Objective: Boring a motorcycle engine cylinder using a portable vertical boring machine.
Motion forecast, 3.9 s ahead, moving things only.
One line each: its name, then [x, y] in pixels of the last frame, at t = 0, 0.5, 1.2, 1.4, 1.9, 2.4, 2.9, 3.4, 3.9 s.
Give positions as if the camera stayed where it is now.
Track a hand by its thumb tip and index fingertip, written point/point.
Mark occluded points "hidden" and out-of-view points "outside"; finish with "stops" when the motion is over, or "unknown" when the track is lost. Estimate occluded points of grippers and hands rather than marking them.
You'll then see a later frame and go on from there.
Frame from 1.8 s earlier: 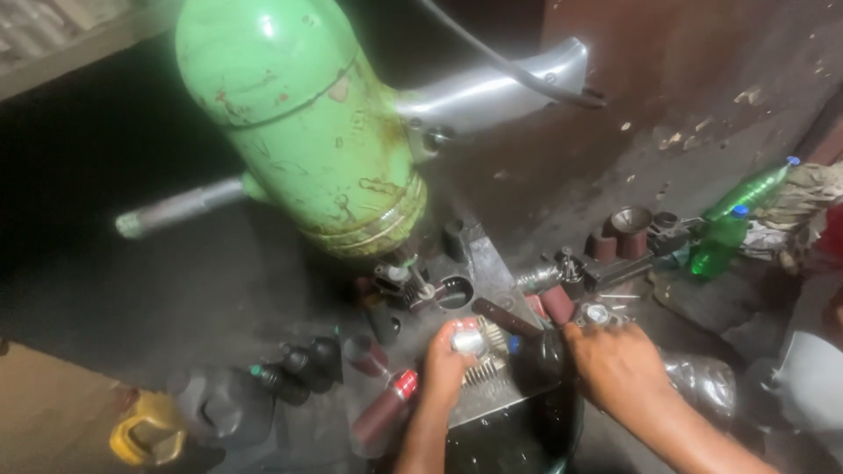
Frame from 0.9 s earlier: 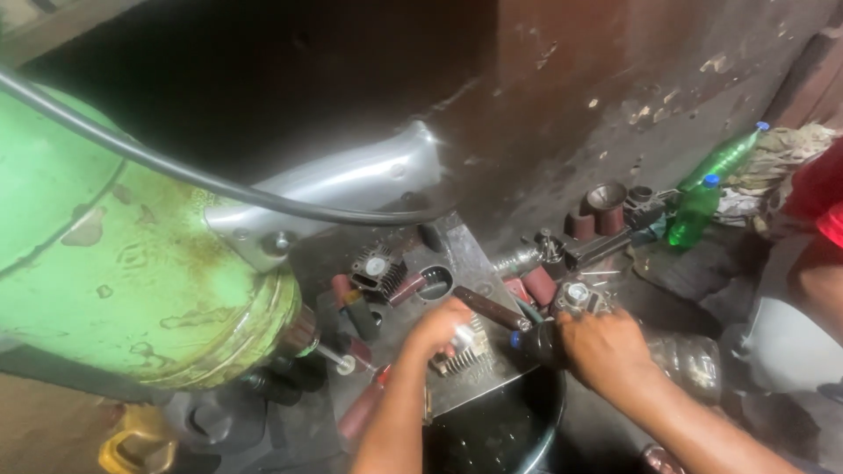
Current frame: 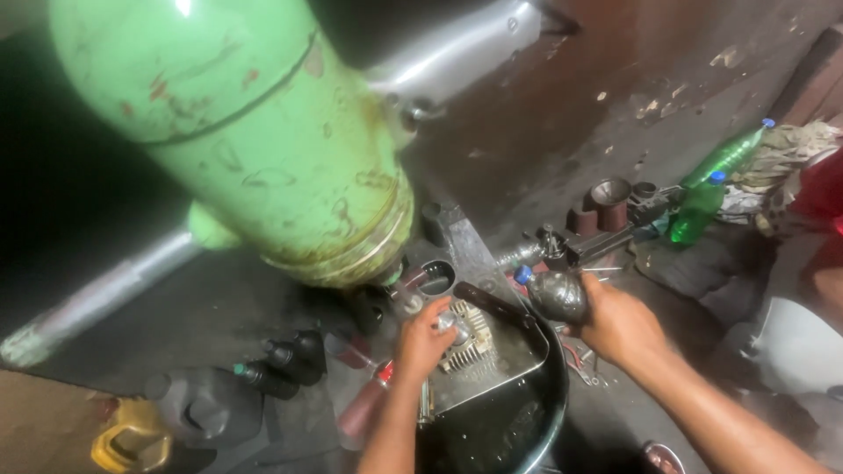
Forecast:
dark oil bottle with blue cap: [558, 295] [569, 288] [480, 218] [464, 205] [467, 215] [471, 225] [476, 238] stops
small metal piston: [449, 324] [459, 335] hidden hidden hidden hidden [459, 275] [452, 293] [468, 316]
finned motorcycle cylinder block: [464, 338] [464, 338] [475, 359] [477, 362] [481, 369] [480, 340] [473, 329] stops
left hand: [456, 329]/[448, 297] [467, 341]/[459, 313] [475, 354]/[464, 339] [470, 346]/[461, 331] [472, 339]/[461, 322] [466, 338]/[450, 322] [472, 284]/[447, 259] [467, 300]/[446, 279] [480, 323]/[460, 304]
right hand: [568, 333]/[582, 270] [568, 319]/[589, 266] [472, 259]/[476, 249] [482, 293]/[489, 270] [480, 329]/[486, 322] [538, 321]/[538, 295] [487, 326]/[487, 299] [508, 275]/[511, 247] [461, 263]/[472, 253]

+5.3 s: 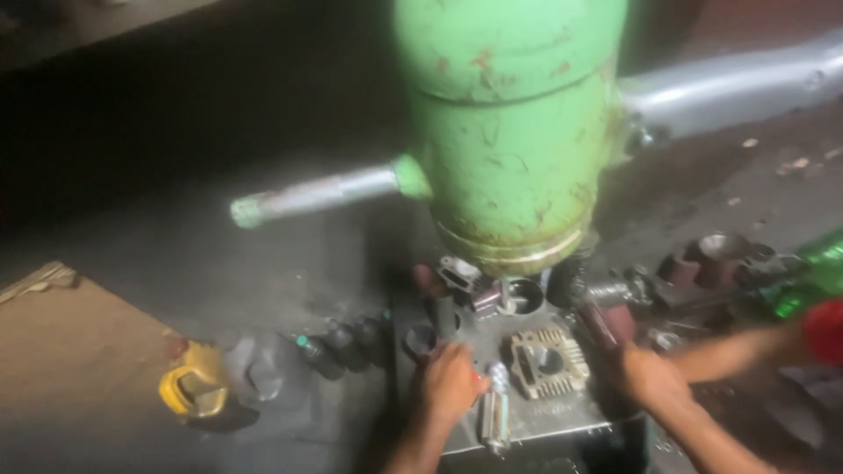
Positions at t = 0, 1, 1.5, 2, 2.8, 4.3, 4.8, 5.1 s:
honing head with red collar: [477, 382] [604, 336] [566, 349] [559, 357] [573, 343] [527, 351] [532, 360] [525, 346]
left hand: [489, 381]/[471, 343] [534, 357]/[517, 324] [535, 341]/[548, 337] [561, 359]/[549, 342] [584, 367]/[553, 298] [522, 335]/[530, 317] [507, 334]/[544, 335] [498, 319]/[535, 321]
right hand: [599, 357]/[605, 317] [643, 290]/[596, 299] [597, 299]/[554, 312] [581, 314]/[548, 312] [601, 287]/[558, 298] [541, 404]/[539, 316] [540, 348]/[548, 333] [531, 356]/[550, 316]

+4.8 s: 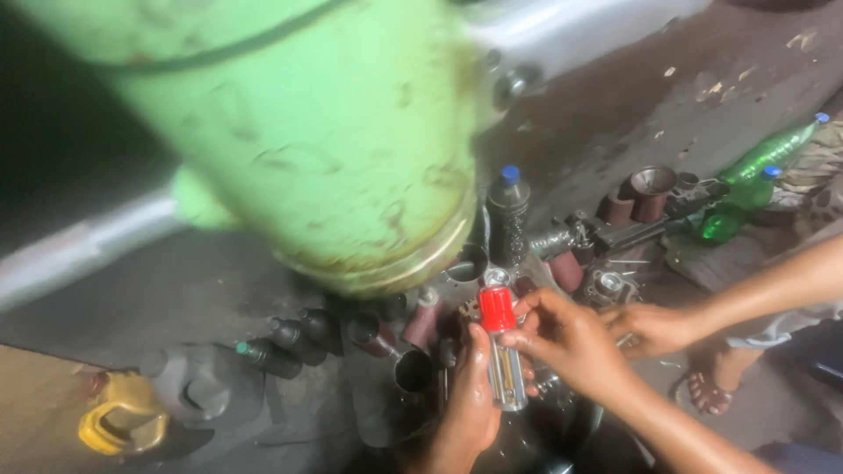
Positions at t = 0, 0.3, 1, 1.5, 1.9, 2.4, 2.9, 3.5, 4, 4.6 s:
honing head with red collar: [502, 345] [494, 326] [501, 336] [486, 345] [485, 367] [491, 346] [475, 294] [533, 376] [530, 373] [487, 324]
left hand: [469, 327]/[511, 319] [457, 309]/[499, 303] [470, 316]/[506, 311] [453, 323]/[501, 329] [476, 346]/[519, 333] [475, 327]/[506, 320] [501, 298]/[477, 273] [517, 378]/[523, 366] [506, 372]/[506, 364] [519, 333]/[502, 305]
right hand: [508, 338]/[515, 318] [498, 349]/[514, 299] [509, 323]/[516, 299] [503, 409]/[511, 324] [525, 362]/[540, 317] [505, 385]/[520, 312] [579, 288]/[605, 251] [557, 382]/[555, 370] [541, 405]/[543, 371] [596, 294]/[607, 269]

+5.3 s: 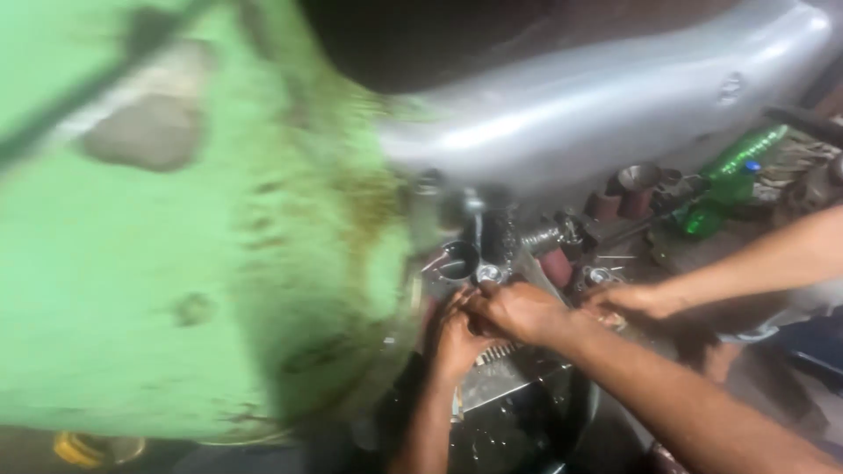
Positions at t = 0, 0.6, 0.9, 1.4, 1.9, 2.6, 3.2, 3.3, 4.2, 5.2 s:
green portable boring machine: [184, 224] [184, 224] [184, 224] [184, 224] [584, 32] [417, 163] [401, 205] [432, 192] [414, 109] [410, 131]
honing head with red collar: [477, 323] [497, 306] [507, 298] [523, 285] [507, 297] outside outside outside [290, 468] outside
left hand: [508, 340]/[481, 290] [518, 340]/[490, 293] [543, 344]/[517, 300] [529, 335]/[510, 303] [480, 306]/[487, 282] [496, 322]/[440, 251] [463, 286]/[430, 252] [432, 278]/[400, 244] [238, 235]/[228, 228] [234, 252]/[219, 241]
right hand: [486, 326]/[469, 299] [534, 336]/[509, 312] [524, 328]/[518, 310] [538, 309]/[534, 302] [524, 328]/[516, 314] [615, 308]/[644, 206] outside/[577, 322] [535, 362]/[661, 275] [566, 91]/[546, 34] [561, 106]/[534, 51]

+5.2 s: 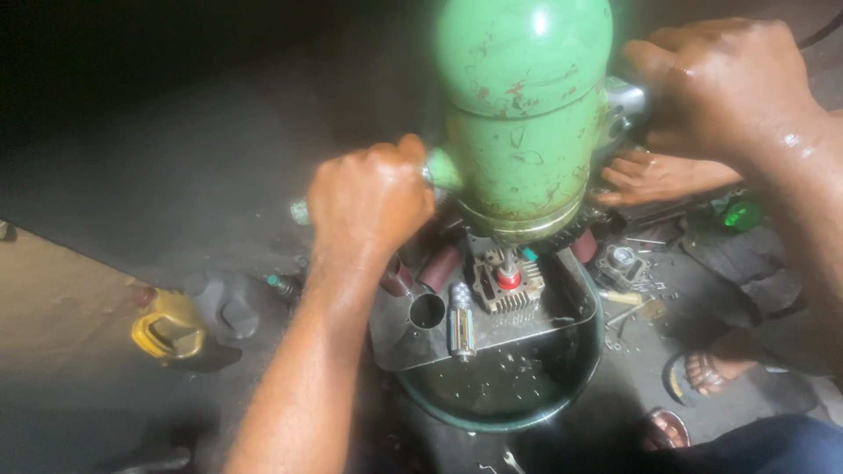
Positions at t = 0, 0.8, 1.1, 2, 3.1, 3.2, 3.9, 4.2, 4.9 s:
green portable boring machine: [523, 116] [518, 141] [522, 144] [517, 111] [531, 111] [530, 114] [525, 131] [526, 135] [517, 152]
honing head with red collar: [508, 278] [505, 303] [510, 302] [503, 267] [504, 263] [505, 265] [507, 271] [503, 272] [498, 277]
left hand: [410, 176]/[403, 167] [403, 202]/[400, 199] [407, 199]/[408, 197] [407, 170]/[407, 159] [419, 179]/[412, 170] [419, 179]/[411, 172] [416, 185]/[413, 188] [416, 187]/[414, 193] [417, 208]/[416, 208]
right hand: [649, 112]/[644, 75] [637, 129]/[643, 107] [632, 136]/[641, 111] [638, 122]/[636, 91] [644, 118]/[622, 76] [640, 123]/[624, 82] [628, 124]/[625, 100] [625, 131]/[626, 109] [605, 140]/[605, 121]

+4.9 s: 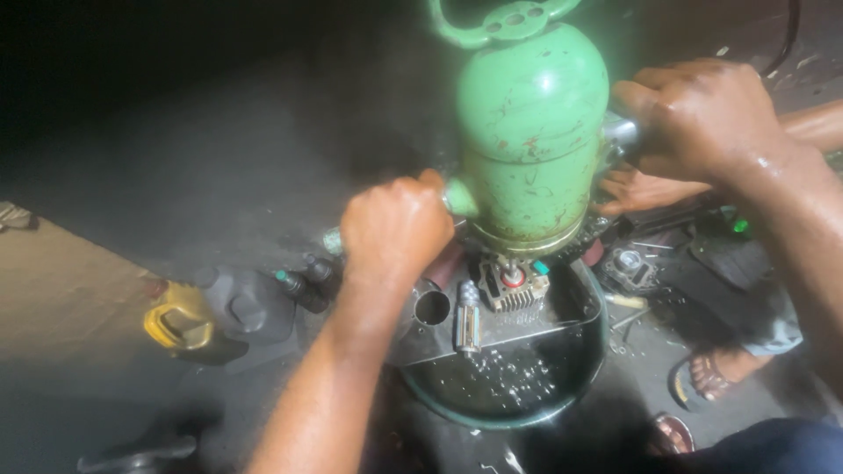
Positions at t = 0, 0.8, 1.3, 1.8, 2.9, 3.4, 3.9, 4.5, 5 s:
green portable boring machine: [531, 145] [529, 106] [542, 97] [538, 108] [534, 143] [534, 126] [537, 103] [528, 103] [524, 119]
honing head with red collar: [512, 278] [511, 265] [509, 262] [510, 264] [512, 273] [508, 271] [507, 259] stops
left hand: [422, 199]/[420, 200] [413, 164]/[412, 157] [417, 160]/[412, 153] [417, 158]/[410, 159] [423, 193]/[424, 195] [417, 180]/[415, 177] [422, 166]/[416, 156] [413, 163]/[403, 152] [420, 160]/[406, 165]
right hand: [632, 130]/[635, 108] [652, 110]/[643, 72] [664, 102]/[634, 43] [662, 118]/[649, 73] [635, 145]/[641, 113] [630, 120]/[633, 86] [646, 108]/[629, 62] [651, 106]/[645, 63] [641, 112]/[637, 89]

